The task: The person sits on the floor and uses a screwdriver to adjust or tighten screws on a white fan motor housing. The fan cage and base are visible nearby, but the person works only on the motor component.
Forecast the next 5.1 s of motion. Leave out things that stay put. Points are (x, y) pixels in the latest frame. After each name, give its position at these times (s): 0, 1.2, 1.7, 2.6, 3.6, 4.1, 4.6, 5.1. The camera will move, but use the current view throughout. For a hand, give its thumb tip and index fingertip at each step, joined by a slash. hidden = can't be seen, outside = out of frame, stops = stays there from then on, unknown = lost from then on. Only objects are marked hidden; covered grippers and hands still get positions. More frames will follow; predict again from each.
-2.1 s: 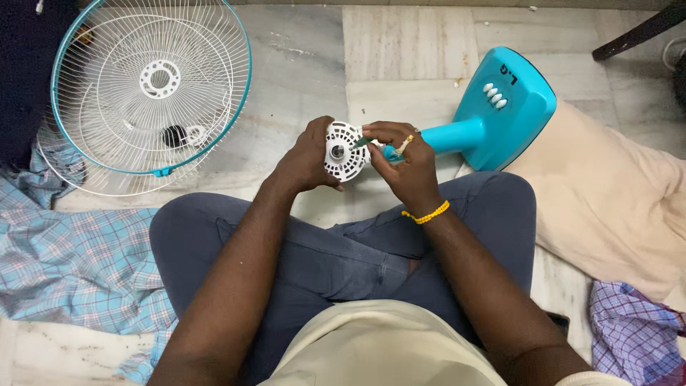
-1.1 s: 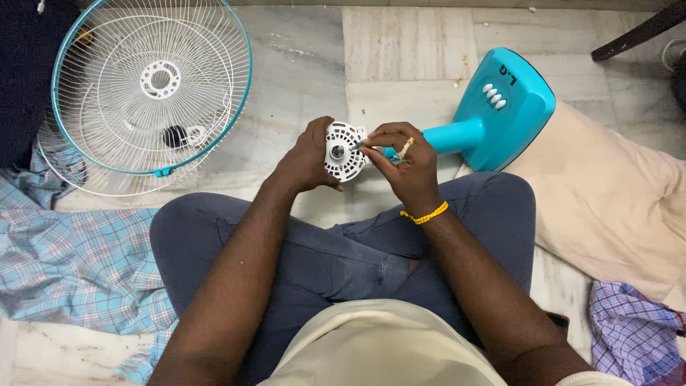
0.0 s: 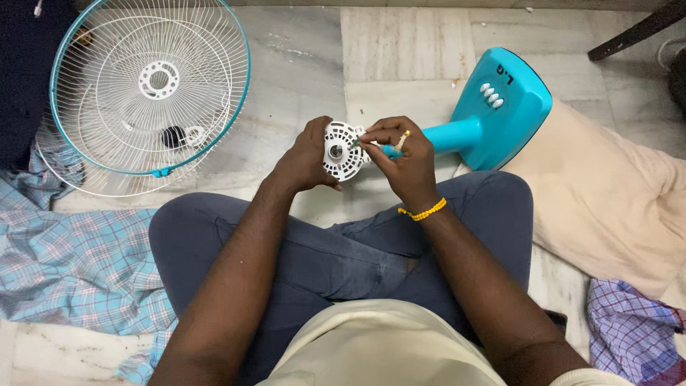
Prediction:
small green-handled screwdriver: (357, 142) (360, 140) (362, 139) (360, 140) (358, 142) (357, 140) (359, 141) (371, 123)
left hand: (341, 192)/(329, 119) (340, 192)/(326, 119) (340, 191)/(325, 121) (338, 192)/(326, 120) (340, 192)/(328, 120) (344, 170)/(347, 143) (347, 155)/(342, 147) (349, 152)/(340, 148)
right hand: (363, 145)/(363, 135) (367, 144)/(366, 128) (368, 144)/(364, 131) (367, 146)/(363, 129) (360, 149)/(362, 135) (361, 147)/(359, 136) (357, 151)/(359, 136) (384, 132)/(383, 117)

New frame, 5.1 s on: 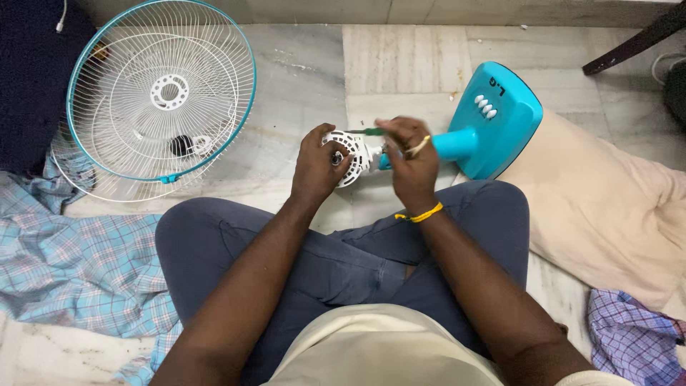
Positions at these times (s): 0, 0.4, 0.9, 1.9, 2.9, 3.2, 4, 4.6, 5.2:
small green-handled screwdriver: (372, 132) (368, 145) hidden hidden (376, 136) (375, 136) (372, 141) (373, 140) (369, 136)
left hand: (351, 160)/(343, 156) (342, 170)/(334, 130) (347, 171)/(338, 133) (343, 170)/(337, 134) (348, 164)/(346, 153) stops
right hand: (384, 140)/(383, 126) (355, 160)/(356, 148) (351, 156)/(357, 152) (353, 143)/(350, 138) (362, 139)/(373, 131) (360, 140)/(372, 133) (355, 150)/(364, 138) (357, 146)/(367, 136) (359, 146)/(363, 126)

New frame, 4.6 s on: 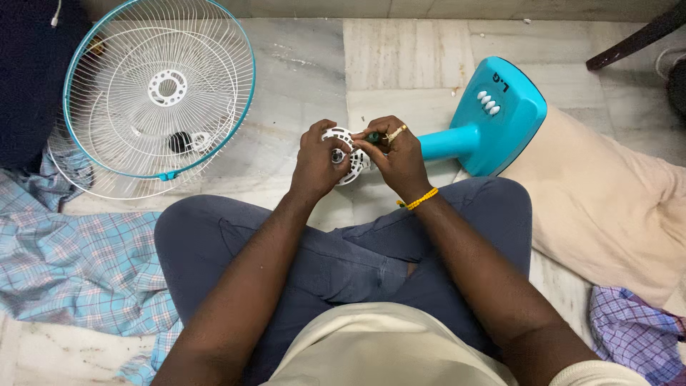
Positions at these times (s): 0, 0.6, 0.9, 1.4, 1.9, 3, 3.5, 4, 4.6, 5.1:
small green-handled screwdriver: (374, 137) (369, 132) (363, 135) (359, 141) (355, 145) stops
right hand: (357, 143)/(367, 133) (359, 143)/(363, 123) (358, 146)/(363, 126) (354, 154)/(357, 136) (356, 156)/(356, 142) (354, 153)/(359, 134) (353, 152)/(356, 141) stops

